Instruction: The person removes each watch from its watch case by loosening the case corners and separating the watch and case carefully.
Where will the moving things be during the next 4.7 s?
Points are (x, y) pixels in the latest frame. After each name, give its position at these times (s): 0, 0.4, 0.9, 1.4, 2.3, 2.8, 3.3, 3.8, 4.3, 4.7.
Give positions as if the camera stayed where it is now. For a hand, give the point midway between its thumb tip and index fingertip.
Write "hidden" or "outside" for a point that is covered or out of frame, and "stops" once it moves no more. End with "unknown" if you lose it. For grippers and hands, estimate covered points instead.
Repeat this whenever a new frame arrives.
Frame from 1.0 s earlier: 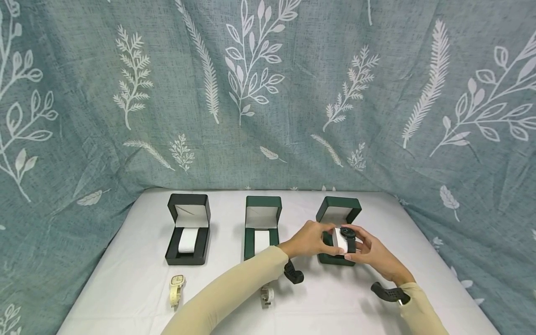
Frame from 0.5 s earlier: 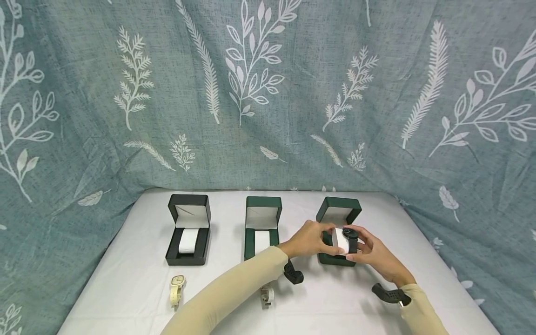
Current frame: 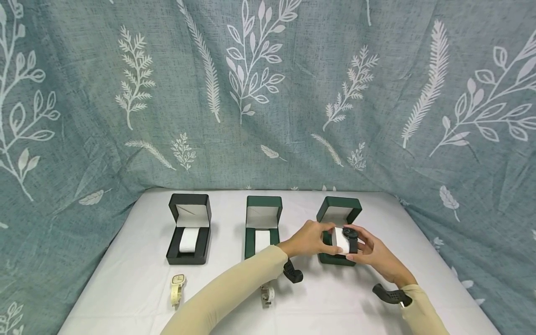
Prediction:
black wristwatch: (352, 239) (353, 240) (357, 247) (356, 256) (348, 273) (348, 280) stops
left hand: (344, 236) (343, 236) (337, 231) stops
right hand: (349, 236) (352, 237) (356, 243) (357, 251) (351, 264) (351, 269) (351, 268) (352, 268) (351, 273) (352, 275)

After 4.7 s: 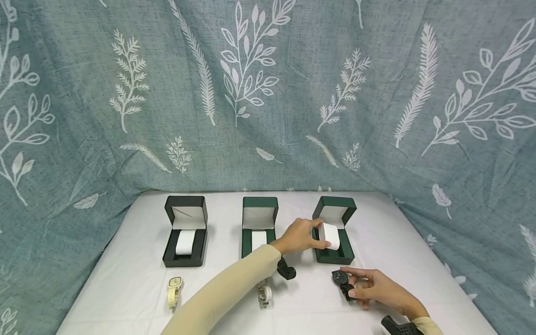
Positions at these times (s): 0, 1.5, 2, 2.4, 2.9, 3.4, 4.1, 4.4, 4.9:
left hand: (331, 230) (330, 231) (331, 232) (332, 233) (333, 233) (335, 234) (339, 236) stops
right hand: (349, 274) (354, 248) (353, 243) (352, 242) stops

